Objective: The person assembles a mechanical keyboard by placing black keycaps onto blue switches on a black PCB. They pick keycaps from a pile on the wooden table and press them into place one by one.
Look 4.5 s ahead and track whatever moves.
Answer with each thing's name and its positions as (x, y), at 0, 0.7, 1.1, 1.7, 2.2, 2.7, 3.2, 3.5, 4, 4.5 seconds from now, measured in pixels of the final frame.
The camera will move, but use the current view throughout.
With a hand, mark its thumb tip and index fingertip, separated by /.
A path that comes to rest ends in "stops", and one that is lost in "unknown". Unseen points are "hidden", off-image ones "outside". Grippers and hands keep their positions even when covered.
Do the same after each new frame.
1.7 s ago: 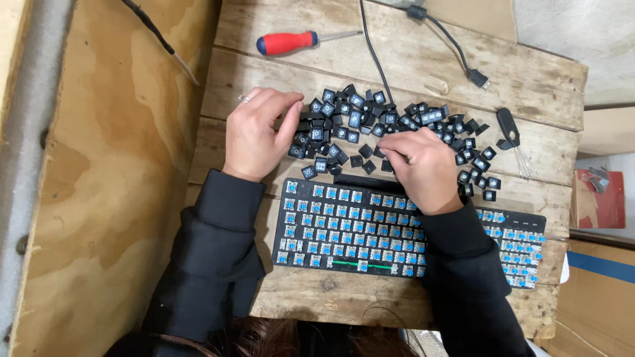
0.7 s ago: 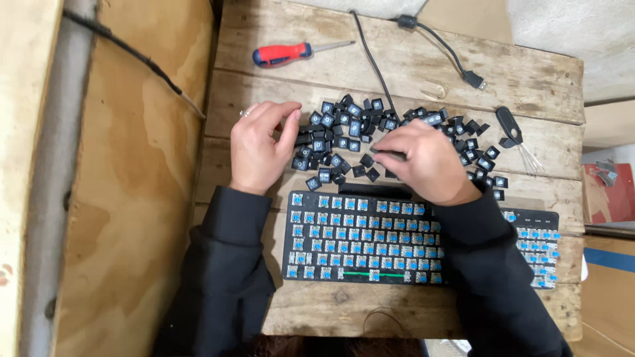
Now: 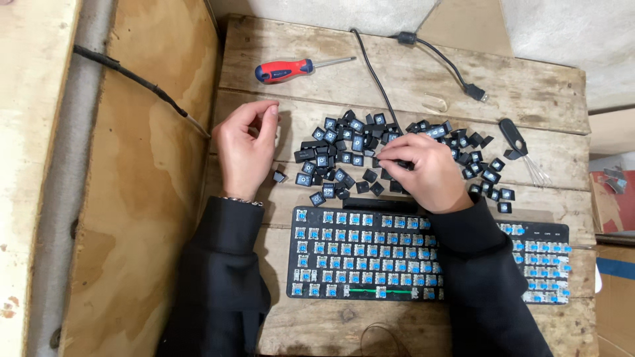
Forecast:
left hand: (270, 107)/(277, 103) (280, 108)/(287, 106) (282, 109)/(289, 108) (284, 111)/(291, 110) stops
right hand: (384, 161)/(379, 158) (343, 196)/(343, 185) (358, 183)/(349, 175) (359, 171)/(354, 169) (346, 179)/(342, 177) (343, 181)/(346, 172) (344, 177)/(342, 172) (344, 176)/(342, 171) (337, 199)/(339, 192) (341, 187)/(341, 183)

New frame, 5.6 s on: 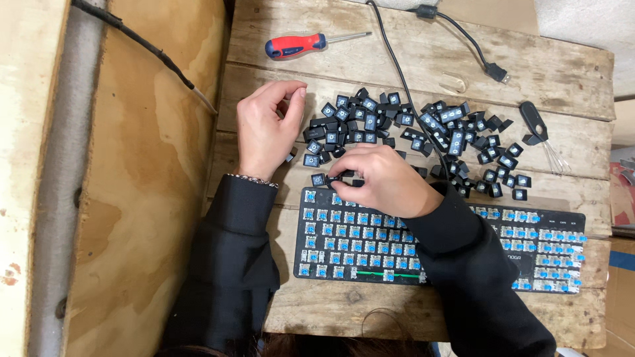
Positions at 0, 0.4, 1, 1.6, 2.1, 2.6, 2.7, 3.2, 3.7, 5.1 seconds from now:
right hand: (333, 184)/(328, 178) (332, 166)/(331, 165) (338, 171)/(328, 172) (332, 184)/(323, 184) (338, 164)/(332, 164) (336, 167)/(331, 169) (331, 177)/(322, 180) (311, 177)/(317, 177) (315, 170)/(318, 168) (332, 161)/(326, 154)

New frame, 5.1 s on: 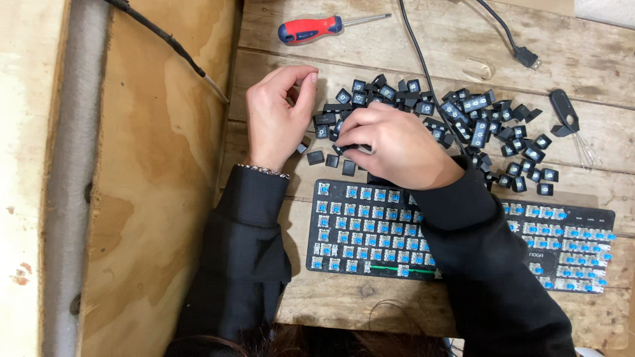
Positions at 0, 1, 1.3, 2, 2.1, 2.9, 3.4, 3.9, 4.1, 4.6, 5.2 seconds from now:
black square keycap: (302, 148) (301, 151) (313, 149) (321, 146) stops
left hand: (311, 74)/(319, 73) (308, 74)/(315, 70) (299, 63)/(307, 63) (298, 68)/(305, 63) (298, 69)/(306, 64) (299, 69)/(308, 63) (317, 77)/(318, 71) (306, 75)/(314, 71) stops
right hand: (346, 151)/(341, 144) (303, 155)/(308, 153) (304, 153)/(308, 148) (320, 142)/(321, 140) (320, 139)/(318, 132) (323, 125)/(320, 122) (350, 122)/(345, 121) (326, 124)/(323, 123) (326, 121)/(324, 118) (351, 123)/(345, 115) (356, 111)/(350, 103)

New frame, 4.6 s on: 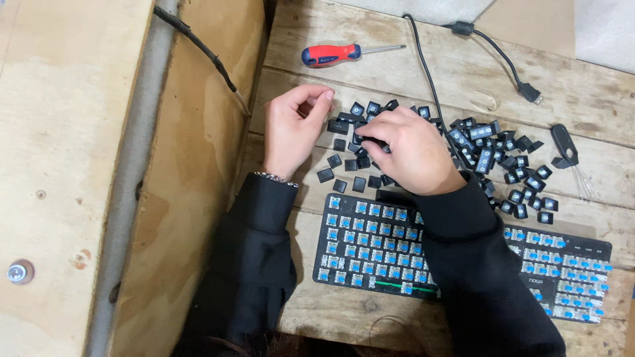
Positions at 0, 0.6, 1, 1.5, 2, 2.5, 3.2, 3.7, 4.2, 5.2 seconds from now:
long black keycap: (338, 127) (338, 127) (338, 127) (338, 127) (338, 127) (338, 128) (339, 129) (341, 132) (344, 123) (350, 103)
left hand: (327, 95)/(336, 94) (326, 96)/(332, 92) (329, 96)/(335, 94) (329, 97)/(337, 96) (329, 97)/(336, 96) (349, 121)/(356, 119) (345, 136)/(352, 121) (354, 137)/(356, 129) (345, 122)/(345, 125) (334, 116)/(344, 108)
right hand: (364, 141)/(359, 134) (370, 131)/(365, 123) (367, 126)/(361, 125) (364, 130)/(358, 130) (350, 145)/(352, 140) (356, 143)/(350, 138) (373, 151)/(370, 142) (367, 146)/(363, 143) (359, 158)/(356, 152) (369, 130)/(362, 126)

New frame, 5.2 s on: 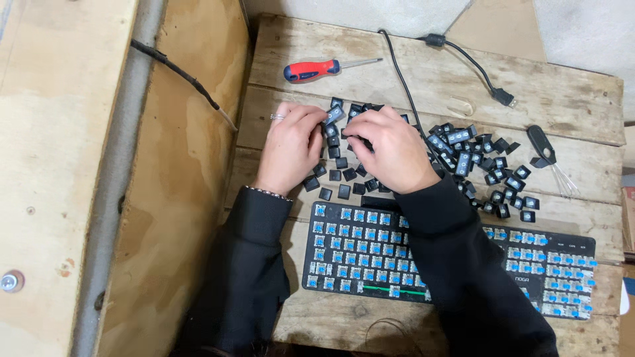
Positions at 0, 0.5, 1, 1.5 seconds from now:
long black keycap: (333, 115) (311, 132) (317, 124) hidden
left hand: (318, 128)/(327, 119) (323, 131)/(315, 129) (320, 133)/(317, 121) (328, 129)/(342, 118)
right hand: (352, 139)/(346, 136) (358, 133)/(353, 131) (368, 121)/(357, 115) (359, 130)/(354, 119)

